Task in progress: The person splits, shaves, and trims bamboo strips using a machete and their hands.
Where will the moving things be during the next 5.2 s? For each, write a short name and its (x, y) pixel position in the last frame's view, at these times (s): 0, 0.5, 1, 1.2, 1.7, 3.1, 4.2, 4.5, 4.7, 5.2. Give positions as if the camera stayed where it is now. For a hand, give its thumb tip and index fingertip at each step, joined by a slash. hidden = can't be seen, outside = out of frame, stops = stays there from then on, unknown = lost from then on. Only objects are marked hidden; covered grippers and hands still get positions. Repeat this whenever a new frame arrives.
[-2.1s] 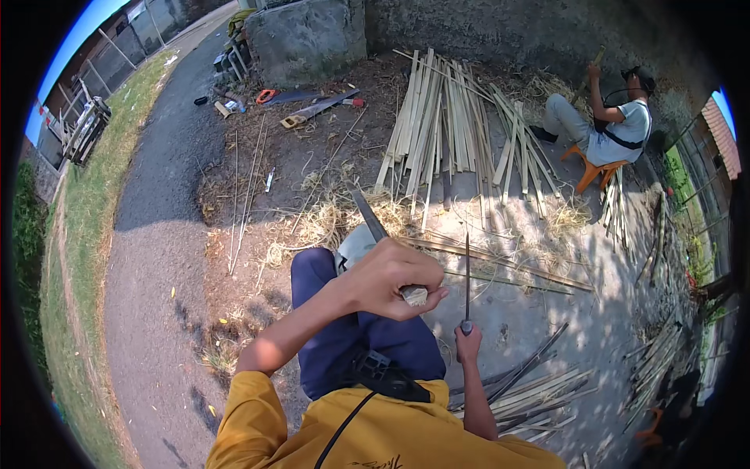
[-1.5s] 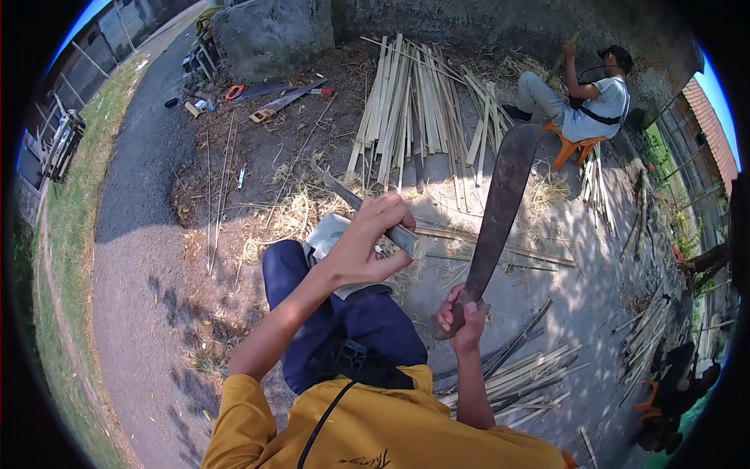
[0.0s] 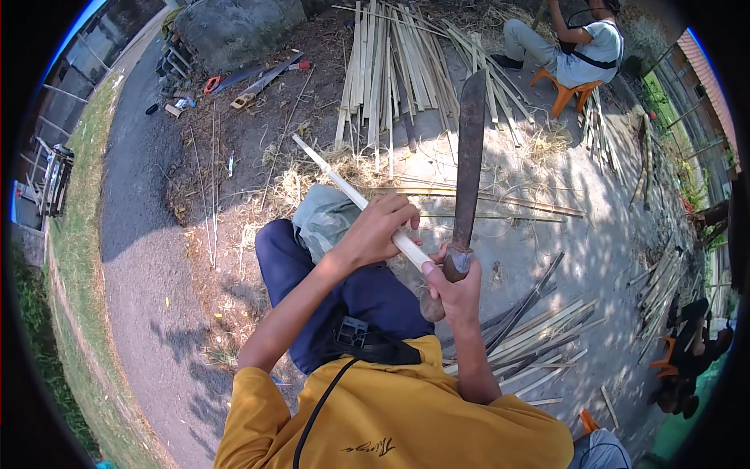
machete with wooden handle: (465, 202) (519, 220) (569, 208) (572, 206) (544, 194) (430, 243) (407, 241) (415, 229) (404, 228) (418, 225)
long bamboo strip: (366, 208) (386, 205) (373, 192) (357, 198) (327, 230) (305, 253) stops
left hand: (416, 240)/(411, 218) (338, 203)/(356, 158) (343, 195)/(332, 175) (340, 189)/(330, 157) (312, 234)/(294, 233) (373, 235)/(358, 232) stops
right hand: (422, 264)/(438, 253) (478, 267)/(492, 254) (530, 257)/(540, 241) (543, 246)/(547, 231) (518, 219)/(521, 216) (431, 257)/(433, 265) (416, 261)/(420, 269) (422, 252)/(426, 260) (412, 251)/(417, 260) (415, 243)/(424, 252)

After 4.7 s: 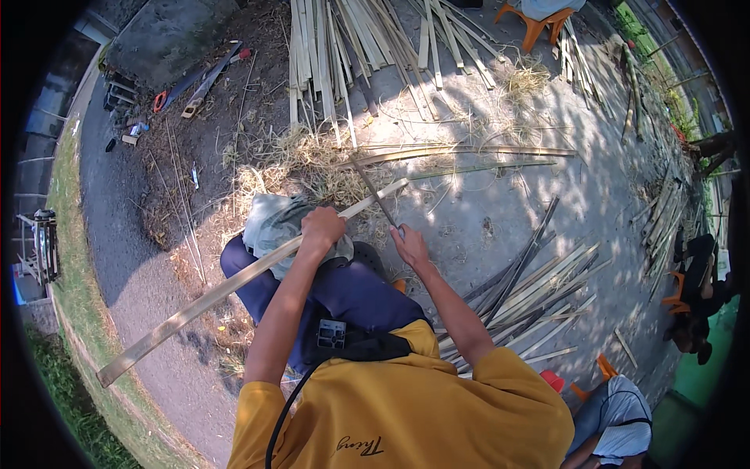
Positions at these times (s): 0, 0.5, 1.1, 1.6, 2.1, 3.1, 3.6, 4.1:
machete with wooden handle: (380, 202) (394, 195) (417, 219) (392, 215) (386, 209) (407, 218) (404, 212) (386, 214)
long bamboo strip: (281, 252) (281, 255) (290, 250) (290, 252) (281, 257) (284, 254) (265, 239) (237, 218)
left hand: (345, 217)/(329, 218) (344, 218)/(329, 220) (348, 216)/(334, 218) (346, 220)/(330, 222) (347, 218)/(333, 220) (349, 216)/(335, 217) (343, 199)/(332, 200) (324, 199)/(316, 194)
right hand: (392, 225)/(401, 232) (395, 214)/(407, 222) (410, 244)/(415, 245) (399, 250)/(404, 243) (403, 245)/(407, 246) (410, 249)/(411, 252) (410, 249)/(412, 250) (396, 251)/(397, 251)

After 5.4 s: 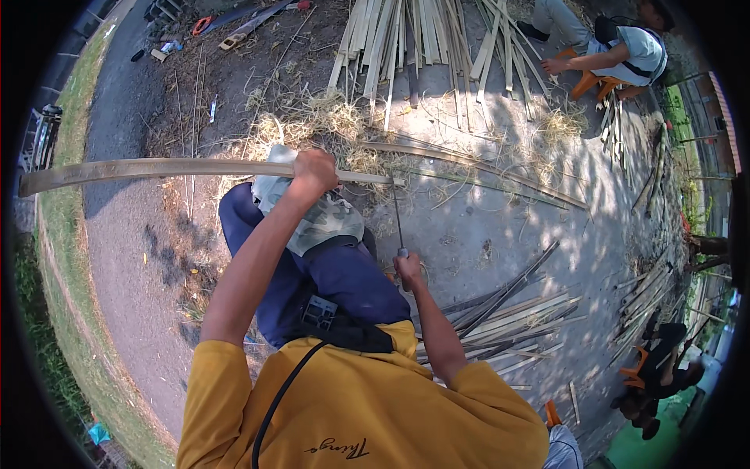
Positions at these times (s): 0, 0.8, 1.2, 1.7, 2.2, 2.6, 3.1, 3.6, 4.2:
machete with wooden handle: (398, 225) (405, 224) (400, 214) (398, 213) (400, 206) (412, 213) (424, 225) (513, 200) (603, 211)
long bamboo strip: (246, 168) (244, 171) (246, 169) (250, 164) (248, 166) (253, 164) (249, 173) (302, 198) (287, 253)
left hand: (334, 177)/(324, 169) (333, 172)/(324, 165) (334, 176)/(325, 168) (335, 176)/(327, 170) (336, 174)/(327, 167) (336, 171)/(334, 169) (340, 170)/(327, 165) (253, 233)/(242, 233) (231, 267)/(217, 260)
right hand: (399, 256)/(397, 263) (399, 255)/(398, 260) (399, 242)/(398, 248) (391, 240)/(390, 244) (396, 240)/(395, 247) (402, 242)/(402, 248) (417, 250)/(416, 256) (487, 204)/(475, 202) (533, 208)/(532, 190)

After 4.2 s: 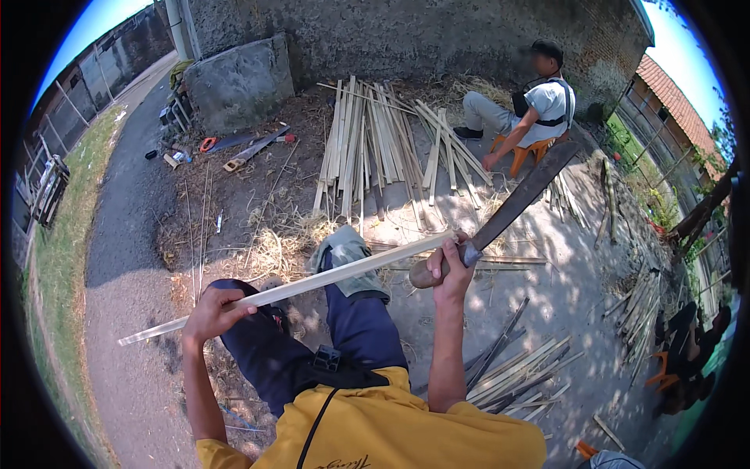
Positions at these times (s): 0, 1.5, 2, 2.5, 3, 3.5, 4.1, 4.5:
machete with wooden handle: (498, 220) (412, 205) (420, 205) (400, 229) (331, 206) (390, 244) (408, 229) (347, 241)
long bamboo strip: (299, 286) (300, 229) (304, 237) (244, 176) (277, 208) (314, 230) (310, 228) (308, 229)
left hand: (254, 305)/(241, 305) (309, 244)/(314, 220) (309, 234)/(311, 229) (260, 144)/(256, 171) (292, 181)/(284, 204) (329, 218)/(311, 231) (320, 211)/(311, 227) (321, 211)/(315, 224)
right hand: (448, 237)/(447, 229) (355, 252)/(361, 240) (390, 266)/(394, 259) (385, 294)/(398, 291) (354, 306)/(343, 312) (382, 326)/(373, 330) (378, 337)/(369, 325) (358, 333)/(360, 321)

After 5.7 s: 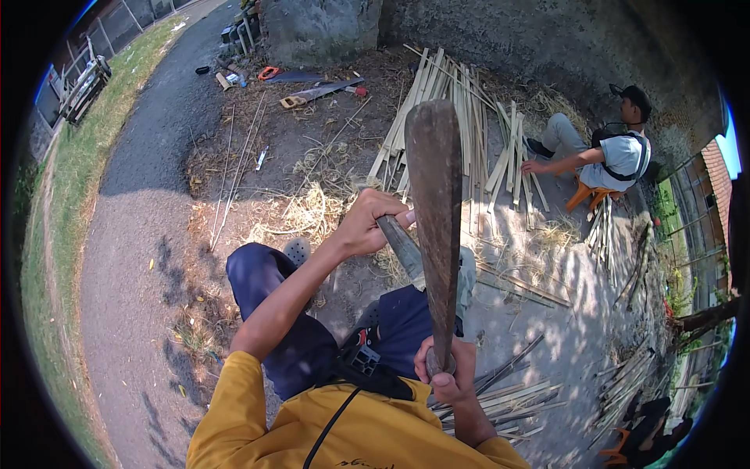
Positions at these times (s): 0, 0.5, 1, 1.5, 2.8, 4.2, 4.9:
machete with wooden handle: (441, 252) (433, 253) (509, 206) (543, 160) (558, 45) (616, 59) (568, 50)
long bamboo strip: (389, 225) (391, 226) (409, 183) (387, 162) (363, 107) stops
left hand: (413, 211)/(396, 221) (413, 213)/(402, 220) (435, 175)/(435, 181) (431, 136)/(406, 163) (402, 70)/(371, 106) (395, 65)/(366, 104) (395, 67)/(370, 106)
right hand: (432, 372)/(420, 351) (429, 370)/(420, 347) (458, 362)/(453, 324) (536, 343)/(616, 234) (575, 157)/(584, 20) (598, 104)/outside (563, 131)/(573, 1)

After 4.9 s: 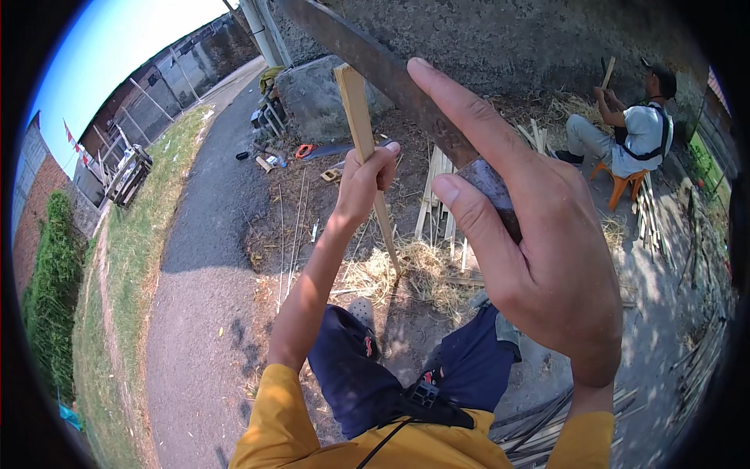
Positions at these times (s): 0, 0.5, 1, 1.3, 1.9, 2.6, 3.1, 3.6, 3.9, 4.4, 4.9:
machete with wooden handle: (434, 117) (431, 86) (432, 80) (440, 52) (438, 59) (405, 62) (440, 84) (596, 10) (467, 65) (451, 80) outside
long bamboo strip: (374, 182) (376, 174) (380, 174) (374, 162) (381, 167) (373, 170) (391, 189) (404, 145) (410, 189) (403, 174) (361, 136)
left hand: (390, 140)/(380, 177) (387, 133)/(380, 159) (409, 180)/(396, 184) (390, 150)/(381, 179) (391, 159)/(383, 189) (385, 187)/(383, 210) (404, 203)/(394, 225) (421, 137)/(416, 172) (411, 196)/(408, 221) (413, 216)/(405, 229) (385, 146)/(377, 176)
right hand: (450, 174)/(429, 72) (451, 125)/(427, 59) (440, 104)/(449, 65) (435, 70)/(448, 33) (430, 76)/(447, 62) (412, 97)/(437, 121) (458, 142)/(475, 157) outside/(589, 25) (472, 106)/(494, 126) (452, 119)/(472, 148) outside/(496, 10)

